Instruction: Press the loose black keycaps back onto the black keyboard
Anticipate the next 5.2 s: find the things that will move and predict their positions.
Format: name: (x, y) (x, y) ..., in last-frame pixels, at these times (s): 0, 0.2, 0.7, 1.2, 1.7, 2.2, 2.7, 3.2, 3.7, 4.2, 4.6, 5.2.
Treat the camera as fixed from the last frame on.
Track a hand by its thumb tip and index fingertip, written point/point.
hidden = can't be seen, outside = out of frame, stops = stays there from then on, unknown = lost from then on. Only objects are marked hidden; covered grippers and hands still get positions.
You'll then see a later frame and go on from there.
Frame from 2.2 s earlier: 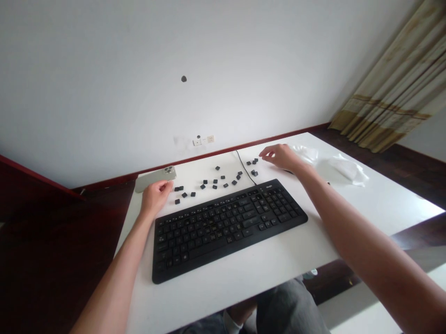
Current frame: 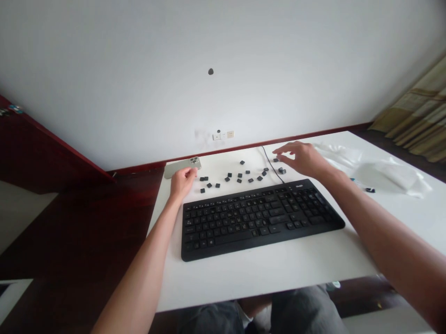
right hand: (279, 156)/(274, 156) (291, 150)/(288, 151) (284, 150)/(280, 151) (285, 151)/(278, 151) (281, 155)/(276, 154) (281, 155)/(275, 154) (285, 155)/(282, 156) (283, 159)/(282, 159) (281, 160)/(281, 159) stops

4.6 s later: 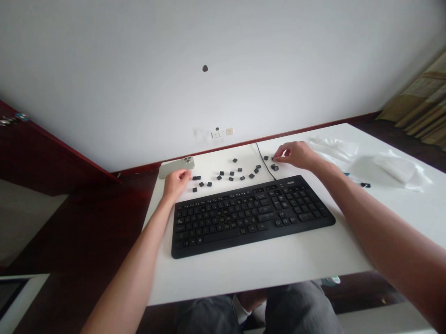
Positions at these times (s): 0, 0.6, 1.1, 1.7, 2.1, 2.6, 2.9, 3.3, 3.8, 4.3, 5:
black keycap: (256, 171) (256, 171) (256, 171) (256, 171) (256, 171) hidden hidden hidden (250, 176) (257, 182) (251, 219)
left hand: (191, 171)/(190, 180) (191, 172)/(190, 178) (192, 184)/(191, 178) (212, 188)/(211, 184) (225, 195)/(223, 195) (208, 177)/(207, 185) (212, 179)/(209, 188) (180, 167)/(182, 173) (175, 167)/(178, 172) (177, 167)/(180, 172) (179, 168)/(182, 173)
right hand: (276, 159)/(277, 160) (272, 158)/(274, 158) (275, 148)/(274, 148) (281, 141)/(276, 146) (259, 168)/(257, 166) (257, 171)/(254, 169) (253, 176)/(246, 174) (253, 175)/(245, 175) (254, 179)/(248, 174) (260, 186)/(255, 183) (257, 223)/(253, 222)

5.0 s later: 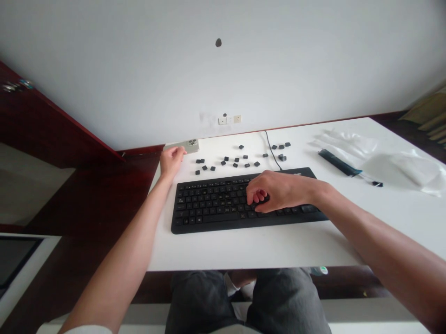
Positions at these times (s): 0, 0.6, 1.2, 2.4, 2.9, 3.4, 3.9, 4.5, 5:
black keycap: (252, 205) (248, 206) (241, 216) hidden hidden hidden hidden hidden hidden
right hand: (258, 209)/(254, 208) (254, 208)/(248, 208) (248, 215)/(243, 218) (280, 170)/(275, 167) (288, 184)/(284, 181) (286, 184)/(283, 181) (286, 184)/(283, 181) (283, 180)/(281, 181) (280, 182)/(283, 182)

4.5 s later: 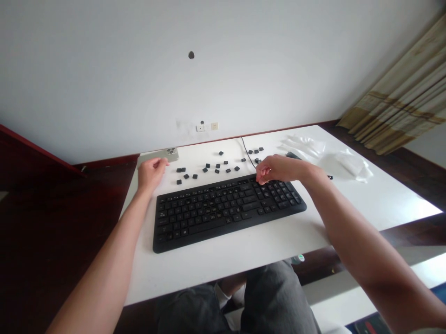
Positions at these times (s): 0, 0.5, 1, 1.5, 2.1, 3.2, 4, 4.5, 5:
black keycap: (237, 169) (237, 169) (237, 169) (237, 169) (235, 171) (227, 172) (225, 179) (225, 192) (225, 194)
right hand: (261, 182)/(260, 183) (259, 184)/(261, 183) (261, 184)/(261, 184) (241, 165)/(238, 167) (237, 173)/(232, 169) (230, 174)/(224, 173) (229, 183)/(220, 177) (226, 193)/(225, 194) (227, 193)/(226, 197)

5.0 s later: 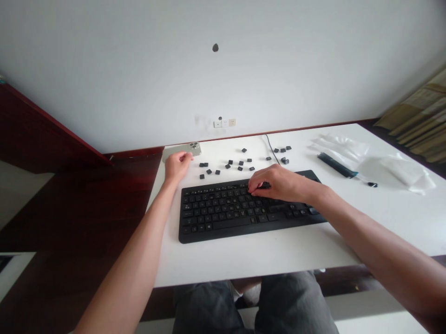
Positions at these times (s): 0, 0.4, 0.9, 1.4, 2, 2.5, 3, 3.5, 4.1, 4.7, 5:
left hand: (190, 154)/(193, 162) (190, 154)/(193, 162) (191, 154)/(192, 162) (191, 154)/(192, 162) (185, 154)/(187, 162) (183, 156)/(184, 164) (182, 156)/(184, 163) (184, 155)/(186, 161) stops
right hand: (253, 192)/(251, 196) (254, 190)/(252, 194) (252, 191)/(251, 196) (253, 191)/(251, 197) (254, 194)/(253, 200) (257, 194)/(254, 197) (256, 191)/(252, 198) (282, 150)/(277, 150) (273, 158)/(266, 154) (269, 159)/(262, 157) (255, 170)/(247, 169)

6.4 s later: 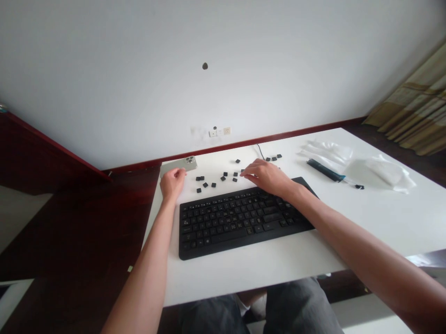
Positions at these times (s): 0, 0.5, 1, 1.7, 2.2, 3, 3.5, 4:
black keycap: (235, 179) (238, 180) (245, 181) stops
black keycap: (236, 174) (236, 174) (236, 174) (236, 174) (234, 174) (233, 183) (207, 207) (207, 212)
right hand: (245, 175)/(241, 176) (241, 180)/(237, 182) (247, 178)/(245, 182) (250, 177)/(248, 180) (239, 180)/(231, 177) (234, 184)/(233, 185) (210, 208)/(205, 210) (209, 212)/(206, 216)

